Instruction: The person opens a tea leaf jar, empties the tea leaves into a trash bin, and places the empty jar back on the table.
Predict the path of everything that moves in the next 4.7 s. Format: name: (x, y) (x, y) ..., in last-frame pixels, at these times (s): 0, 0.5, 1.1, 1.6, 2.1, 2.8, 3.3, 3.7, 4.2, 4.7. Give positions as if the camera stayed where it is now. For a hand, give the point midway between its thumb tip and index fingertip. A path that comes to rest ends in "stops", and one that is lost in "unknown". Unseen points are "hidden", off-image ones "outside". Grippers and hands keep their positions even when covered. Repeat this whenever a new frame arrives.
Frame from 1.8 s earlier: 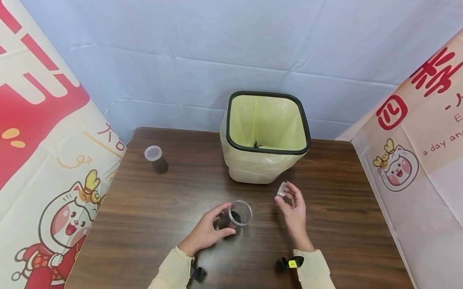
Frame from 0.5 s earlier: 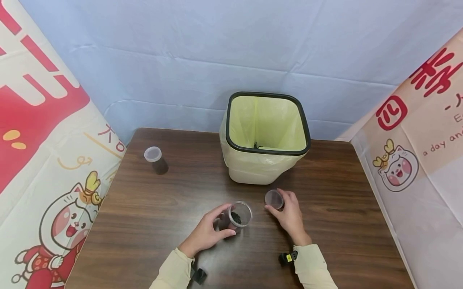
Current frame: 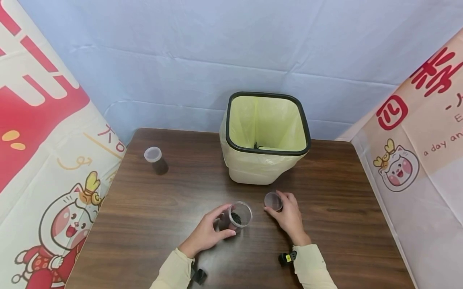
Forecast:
clear plastic tea jar: (234, 217) (233, 217) (234, 218) (234, 217) (233, 217) (232, 218) (231, 216) (228, 212) (221, 207) (213, 198)
left hand: (240, 218) (239, 218) (240, 219) (240, 219) (240, 219) (239, 219) (237, 217) (234, 214) (227, 209) (219, 199)
right hand: (276, 200) (275, 201) (275, 202) (275, 202) (286, 192) (311, 173) (320, 152) (316, 148) (315, 147) (311, 146)

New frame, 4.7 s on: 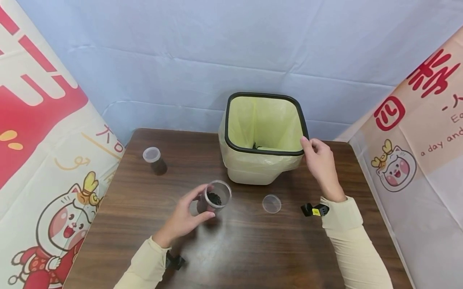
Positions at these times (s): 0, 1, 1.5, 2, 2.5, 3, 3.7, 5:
clear plastic tea jar: (213, 198) (203, 172) (199, 164) (198, 157) (196, 142) (199, 128) (209, 117) (222, 112)
left hand: (219, 200) (210, 175) (205, 167) (204, 160) (202, 143) (204, 129) (214, 118) (225, 112)

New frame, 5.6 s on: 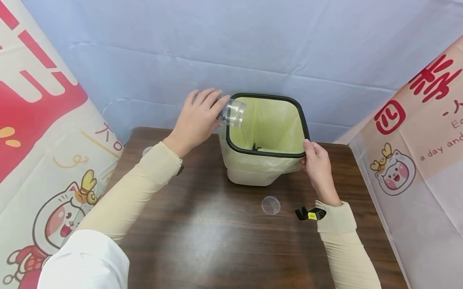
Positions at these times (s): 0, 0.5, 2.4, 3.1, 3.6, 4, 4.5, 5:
clear plastic tea jar: (227, 112) (229, 111) (238, 113) (240, 115) (241, 117) (242, 117) (249, 115) (243, 118)
left hand: (229, 111) (231, 109) (237, 105) (240, 106) (241, 106) (242, 106) (248, 107) (244, 107)

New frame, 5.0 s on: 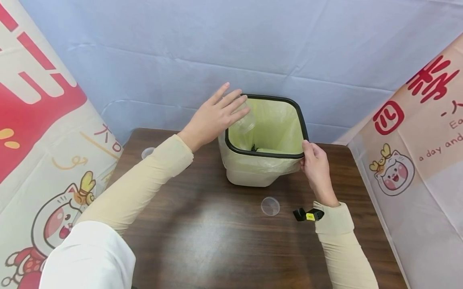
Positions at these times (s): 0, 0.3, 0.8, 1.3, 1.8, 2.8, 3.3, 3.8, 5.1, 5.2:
clear plastic tea jar: (242, 118) (251, 113) (241, 117) (245, 113) (244, 111) (243, 110) (231, 99) (227, 95) (216, 139) (216, 144)
left hand: (243, 108) (248, 103) (241, 108) (243, 103) (245, 109) (242, 109) (235, 102) (233, 100) (221, 142) (221, 147)

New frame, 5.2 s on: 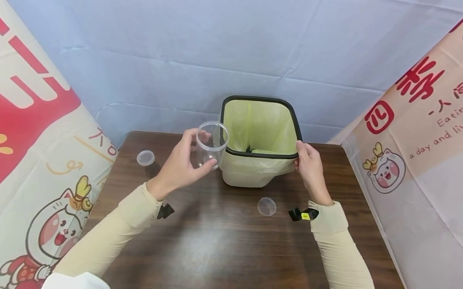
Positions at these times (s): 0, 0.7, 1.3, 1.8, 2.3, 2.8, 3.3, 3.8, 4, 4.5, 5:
clear plastic tea jar: (211, 146) (205, 171) (206, 178) (213, 183) (217, 189) (222, 192) (230, 192) (234, 195) (236, 195) stops
left hand: (216, 149) (210, 173) (212, 181) (218, 187) (223, 190) (228, 193) (235, 193) (239, 195) (240, 195) stops

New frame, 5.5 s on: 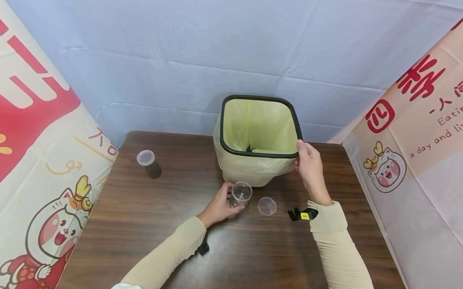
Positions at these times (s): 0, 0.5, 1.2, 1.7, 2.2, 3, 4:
left hand: (244, 197) (245, 196) (245, 195) (241, 192) (233, 187) (216, 180) (188, 165)

